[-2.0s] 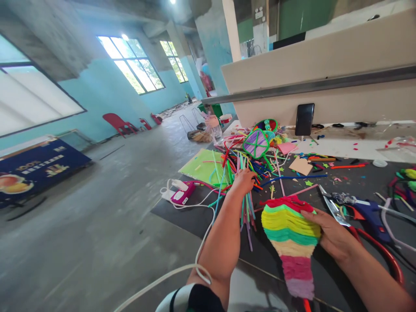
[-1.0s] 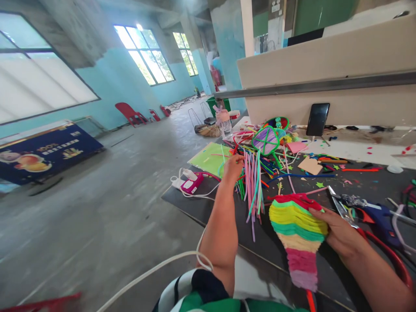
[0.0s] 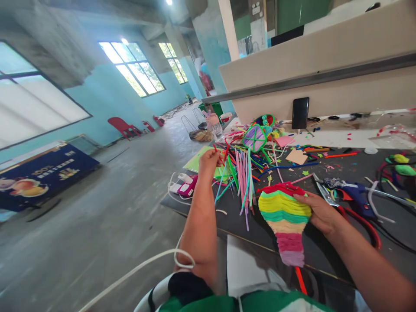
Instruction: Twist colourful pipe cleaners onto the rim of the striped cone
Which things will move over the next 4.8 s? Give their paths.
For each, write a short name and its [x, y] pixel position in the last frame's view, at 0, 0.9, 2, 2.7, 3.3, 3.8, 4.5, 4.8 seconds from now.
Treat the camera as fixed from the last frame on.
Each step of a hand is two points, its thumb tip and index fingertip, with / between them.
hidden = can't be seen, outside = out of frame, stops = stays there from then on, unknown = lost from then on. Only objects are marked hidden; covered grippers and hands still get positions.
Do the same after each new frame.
light blue pipe cleaner: hidden hidden hidden hidden hidden [222, 185] [219, 194] [219, 194]
left hand: [219, 153]/[221, 154] [239, 167]/[240, 164] [240, 167]/[238, 161] [246, 159]/[244, 151] [244, 162]/[242, 157] [246, 178]/[247, 172] [246, 180]/[248, 180] [256, 179]/[253, 178]

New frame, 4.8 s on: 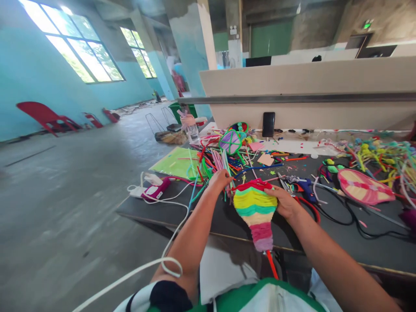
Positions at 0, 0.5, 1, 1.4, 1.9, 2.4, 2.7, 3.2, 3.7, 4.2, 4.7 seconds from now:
striped pipe-cleaner cone: [257, 211] [254, 211] [255, 211] [256, 212] [255, 211] [256, 213] [256, 213] [256, 212] [254, 212] [249, 210] [246, 209]
mint green pipe cleaner: [226, 165] [215, 157] [198, 156] [207, 157] [257, 180] [263, 191] [259, 193] [263, 192] [262, 192] [260, 190] [261, 175]
left hand: [232, 178]/[229, 178] [219, 167]/[221, 170] [209, 163]/[207, 166] [213, 165]/[211, 165] [235, 182]/[238, 181] [245, 193]/[249, 192] [248, 182]/[247, 188] [256, 184]/[250, 188] [255, 186]/[250, 189] [248, 187]/[247, 189] [245, 188]/[248, 180]
right hand: [264, 192]/[259, 186] [263, 195]/[257, 186] [264, 196]/[258, 187] [264, 196]/[258, 187] [263, 194]/[257, 187] [266, 186]/[261, 187] [266, 186]/[260, 186] [266, 187]/[261, 185] [265, 186]/[259, 185] [283, 173]/[272, 179] [283, 169]/[278, 171]

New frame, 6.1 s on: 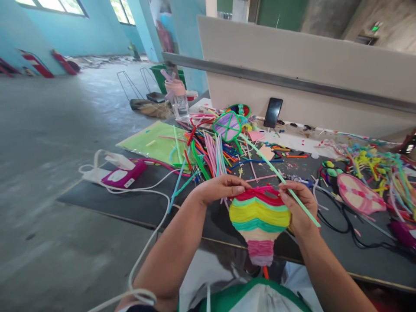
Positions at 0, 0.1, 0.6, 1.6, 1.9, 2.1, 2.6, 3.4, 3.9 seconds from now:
mint green pipe cleaner: [280, 178] [280, 178] [276, 177] [367, 232] [341, 224] [358, 225] [247, 130] hidden hidden
orange pipe cleaner: hidden hidden hidden hidden hidden hidden hidden [218, 155] [245, 143]
left hand: [246, 192]/[252, 191] [248, 190]/[253, 190] [257, 190]/[257, 190] [259, 193]/[261, 190] [257, 192]/[261, 191] [256, 191]/[258, 190] [255, 193]/[259, 191] [253, 191]/[255, 188] [255, 189]/[255, 190]
right hand: [280, 195]/[286, 187] [280, 195]/[285, 187] [280, 193]/[278, 186] [298, 217]/[294, 219] [282, 209]/[277, 209] [290, 203]/[287, 203] [233, 145]/[222, 146] [217, 159]/[220, 162] [262, 155]/[265, 158]

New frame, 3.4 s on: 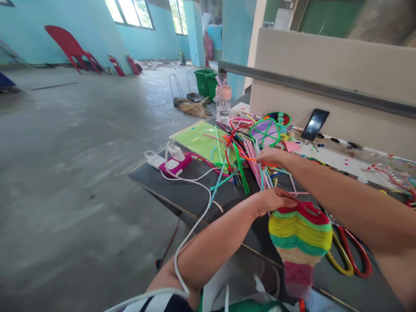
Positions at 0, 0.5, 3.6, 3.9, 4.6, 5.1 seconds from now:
striped pipe-cleaner cone: [300, 241] [300, 242] [297, 251] [292, 254] [299, 249] [298, 245]
orange pipe cleaner: [260, 161] [308, 158] [256, 257] [289, 282] [378, 297] [402, 297]
left hand: [302, 208]/[301, 204] [305, 206]/[300, 206] [292, 219]/[289, 216] [292, 215]/[291, 213] [298, 214]/[306, 203] [297, 214]/[303, 206]
right hand: [258, 165]/[261, 168] [330, 174]/[329, 177] [298, 164]/[290, 153] [314, 237]/[285, 220] [311, 223]/[301, 220] outside/[399, 305]

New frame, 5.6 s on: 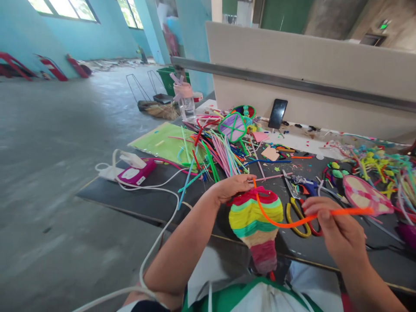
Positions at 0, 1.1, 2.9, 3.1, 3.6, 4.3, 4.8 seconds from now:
striped pipe-cleaner cone: [257, 224] [264, 228] [284, 234] [280, 234] [273, 234] [270, 234] [264, 228]
orange pipe cleaner: [302, 222] [285, 218] [273, 172] [282, 177] [288, 181] [277, 186] [253, 184]
left hand: [256, 186]/[259, 179] [266, 198]/[260, 199] [286, 201]/[280, 199] [283, 200]/[280, 199] [275, 201]/[272, 195] [272, 196]/[266, 201] [250, 182]/[251, 180]
right hand: [318, 213]/[307, 214] [268, 185]/[268, 191] [275, 160]/[273, 161] [279, 173]/[280, 174] [289, 176]/[289, 177] [272, 186]/[271, 187] [266, 187]/[263, 188]

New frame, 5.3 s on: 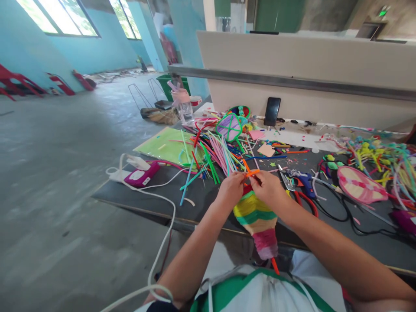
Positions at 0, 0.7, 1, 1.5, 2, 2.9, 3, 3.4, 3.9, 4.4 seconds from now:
orange pipe cleaner: [250, 173] [250, 180] [251, 183] [254, 184] [254, 182] [247, 186] [247, 186] [248, 186] [250, 184] [248, 190]
left hand: [243, 181]/[249, 182] [235, 161]/[237, 166] [231, 163]/[232, 166] [234, 164]/[235, 167] [250, 190]/[255, 187] [237, 173]/[240, 180] [235, 174]/[238, 181] [231, 174]/[233, 181] [228, 174]/[235, 178] [227, 169]/[227, 184]
right hand: [251, 178]/[248, 180] [260, 179]/[255, 178] [266, 183]/[261, 185] [269, 185]/[265, 187] [262, 181]/[258, 184] [258, 182]/[255, 185] [261, 183]/[258, 186] [269, 188]/[266, 190] [276, 174]/[266, 174] [269, 172]/[263, 179]

